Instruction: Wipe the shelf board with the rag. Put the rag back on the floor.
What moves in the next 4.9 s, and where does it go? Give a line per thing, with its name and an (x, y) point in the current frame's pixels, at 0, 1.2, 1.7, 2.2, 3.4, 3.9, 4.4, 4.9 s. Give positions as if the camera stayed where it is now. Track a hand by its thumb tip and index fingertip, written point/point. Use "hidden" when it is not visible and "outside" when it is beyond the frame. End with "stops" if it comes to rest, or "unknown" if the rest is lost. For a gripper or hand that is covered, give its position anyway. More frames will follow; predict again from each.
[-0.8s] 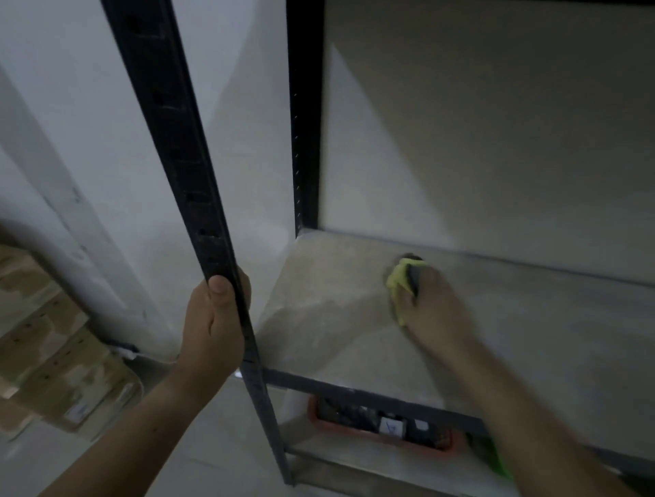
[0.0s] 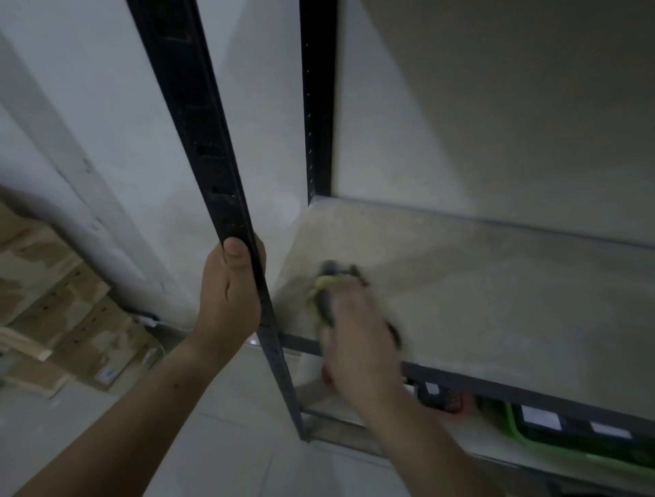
yellow rag with dark trim: (333, 290) (350, 248) (448, 305) (530, 273) outside outside hidden hidden
left hand: (232, 224)/(270, 256) (235, 230)/(259, 269) (235, 234)/(268, 259) (232, 233)/(264, 256) outside/(498, 490) outside unknown
right hand: (330, 318)/(327, 285) (346, 250)/(339, 229) (438, 320)/(441, 313) (531, 268)/(537, 259) outside outside unknown

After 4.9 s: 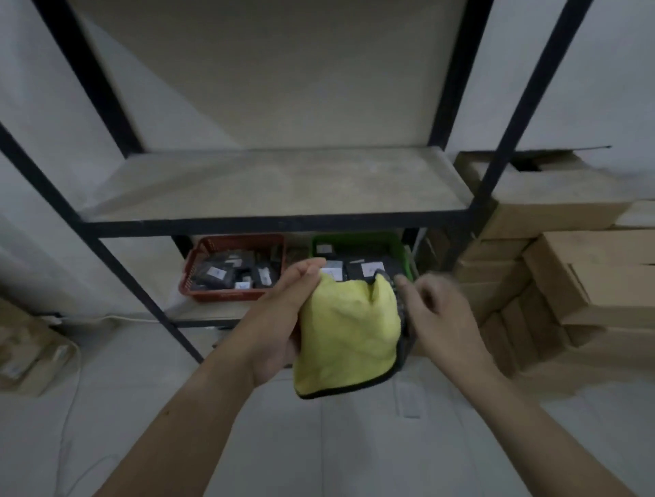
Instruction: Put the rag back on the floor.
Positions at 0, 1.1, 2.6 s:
yellow rag with dark trim: (348, 334) (424, 353) (417, 390)
left hand: (318, 263)/(332, 260) (405, 338)/(408, 340) (403, 402)/(406, 401)
right hand: (395, 276)/(402, 297) (439, 338)/(442, 338) (409, 409)/(409, 395)

